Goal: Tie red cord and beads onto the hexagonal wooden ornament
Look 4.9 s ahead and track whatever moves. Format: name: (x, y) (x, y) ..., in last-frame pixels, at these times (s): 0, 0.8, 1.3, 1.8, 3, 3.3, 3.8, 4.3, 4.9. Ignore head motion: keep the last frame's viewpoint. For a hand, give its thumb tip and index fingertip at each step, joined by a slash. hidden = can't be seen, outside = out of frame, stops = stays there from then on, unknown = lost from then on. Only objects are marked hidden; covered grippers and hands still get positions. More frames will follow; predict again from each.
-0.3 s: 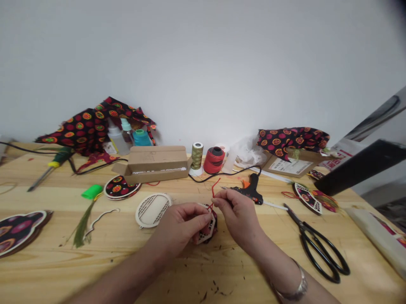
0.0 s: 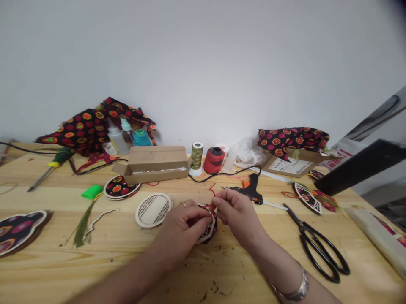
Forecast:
wooden lattice ornament with patterned fabric: (204, 225) (203, 226) (198, 227) stops
red cord: (213, 198) (209, 196) (208, 197) (207, 197) (206, 202) (202, 200) (200, 201) (201, 199) (208, 199)
left hand: (212, 218)/(218, 222) (212, 214)/(216, 199) (209, 210)/(213, 212) (209, 211)/(212, 212) (209, 209)/(212, 213) (205, 205)/(207, 208) (202, 201)/(203, 205) (202, 202)/(203, 206) (209, 208)/(213, 213)
right hand: (213, 198)/(215, 206) (211, 204)/(211, 210) (208, 205)/(209, 211) (206, 204)/(209, 209) (207, 201)/(206, 207) (210, 205)/(210, 216) (204, 224)/(201, 224) (207, 226)/(202, 228) (202, 208)/(203, 205)

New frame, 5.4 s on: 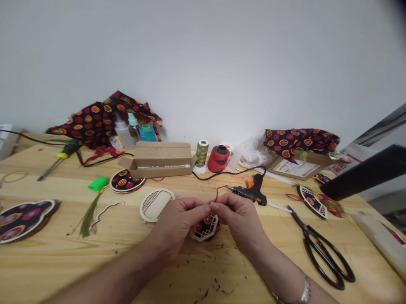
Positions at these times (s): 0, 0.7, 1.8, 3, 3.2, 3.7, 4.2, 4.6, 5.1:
red cord: (217, 195) (219, 196) (220, 199) (217, 196) (217, 195) (217, 195) (215, 196) (207, 196) (207, 197)
left hand: (214, 205)/(214, 215) (210, 201)/(211, 211) (213, 218)/(221, 221) (217, 214)/(219, 196) (215, 211)/(219, 204) (214, 208)/(215, 216) (214, 209)/(215, 216) (208, 201)/(210, 207) (207, 201)/(210, 205)
right hand: (211, 204)/(213, 210) (220, 199)/(220, 208) (217, 194)/(222, 204) (214, 203)/(215, 211) (213, 204)/(216, 211) (213, 205)/(215, 210) (211, 205)/(213, 210) (216, 202)/(210, 206) (208, 225)/(202, 224)

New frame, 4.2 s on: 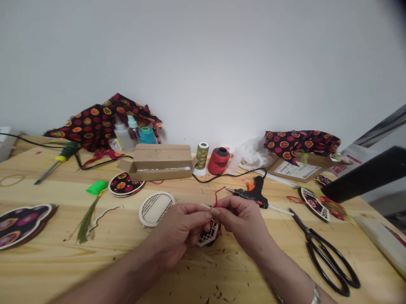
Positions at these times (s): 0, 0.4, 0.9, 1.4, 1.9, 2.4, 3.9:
red cord: (216, 199) (208, 200) (208, 200) (210, 201) (217, 197) (218, 196) (222, 194)
left hand: (216, 213)/(216, 220) (209, 205)/(211, 211) (208, 205)/(211, 209) (210, 204)/(211, 208) (213, 210)/(217, 216) (217, 211)/(217, 223) (219, 219)/(222, 227)
right hand: (212, 209)/(214, 214) (217, 206)/(211, 210) (209, 229)/(203, 229) (220, 201)/(211, 206) (213, 204)/(216, 209) (215, 203)/(218, 210) (222, 202)/(221, 208)

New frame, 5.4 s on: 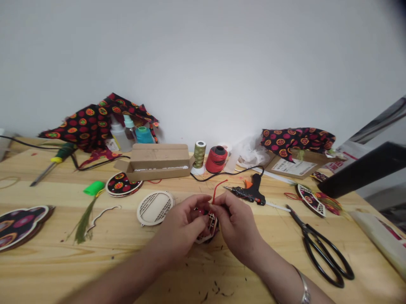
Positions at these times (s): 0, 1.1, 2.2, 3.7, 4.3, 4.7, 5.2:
red cord: (214, 194) (211, 195) (200, 190) (207, 190) (214, 191) (213, 192) (209, 197)
left hand: (213, 216)/(216, 199) (212, 211)/(214, 215) (203, 198)/(200, 200) (203, 198)/(205, 204) (208, 202)/(208, 212) (207, 202)/(208, 212) (206, 199)/(210, 208)
right hand: (215, 205)/(213, 211) (212, 206)/(209, 209) (203, 228)/(198, 226) (198, 198)/(198, 198) (209, 197)/(209, 204) (209, 199)/(211, 208) (210, 191)/(206, 204)

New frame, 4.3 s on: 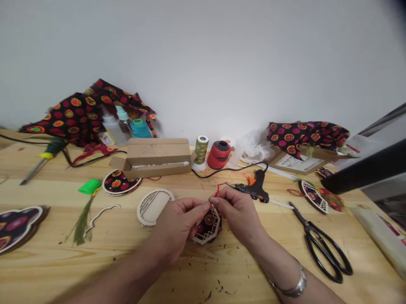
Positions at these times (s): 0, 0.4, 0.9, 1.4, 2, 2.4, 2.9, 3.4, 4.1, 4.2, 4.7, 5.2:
red cord: (218, 192) (217, 193) (213, 198) (216, 194) (222, 190) (220, 194) (216, 196) (218, 194) (214, 197) stops
left hand: (211, 204)/(212, 214) (211, 204)/(212, 214) (210, 202)/(213, 210) (212, 203)/(214, 212) (215, 208)/(215, 216) (216, 215)/(222, 219) (213, 218)/(223, 219) (210, 210)/(213, 193) (211, 212)/(218, 211) (211, 212)/(218, 212) (215, 212)/(213, 223) (214, 213)/(212, 222)
right hand: (212, 198)/(213, 206) (213, 200)/(214, 210) (214, 193)/(209, 206) (211, 200)/(215, 207) (220, 196)/(220, 204) (217, 197)/(219, 204) (214, 197)/(218, 204) (212, 201)/(215, 208) (210, 207)/(212, 212) stops

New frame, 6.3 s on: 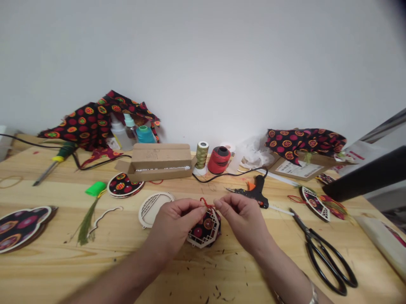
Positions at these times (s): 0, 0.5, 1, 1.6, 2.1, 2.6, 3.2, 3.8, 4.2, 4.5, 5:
red cord: (206, 203) (204, 203) (206, 203) (209, 203) (210, 200) (214, 203) (213, 203) (214, 202) (216, 201) (218, 198) (218, 198)
left hand: (208, 208)/(211, 212) (205, 202)/(207, 206) (208, 204)/(209, 211) (211, 208)/(214, 213) (213, 210)/(217, 215) (213, 212)/(215, 217) (214, 212)/(217, 222) (214, 211)/(213, 219) (213, 212)/(213, 222) (211, 207)/(213, 216) (214, 215)/(217, 220)
right hand: (214, 202)/(216, 213) (203, 235)/(197, 238) (216, 199)/(214, 202) (212, 204)/(205, 211) (210, 206)/(201, 213) (210, 214)/(202, 206) (211, 213)/(202, 207) (210, 212)/(214, 214) (212, 209)/(217, 215) (216, 204)/(219, 211) (218, 203)/(219, 211)

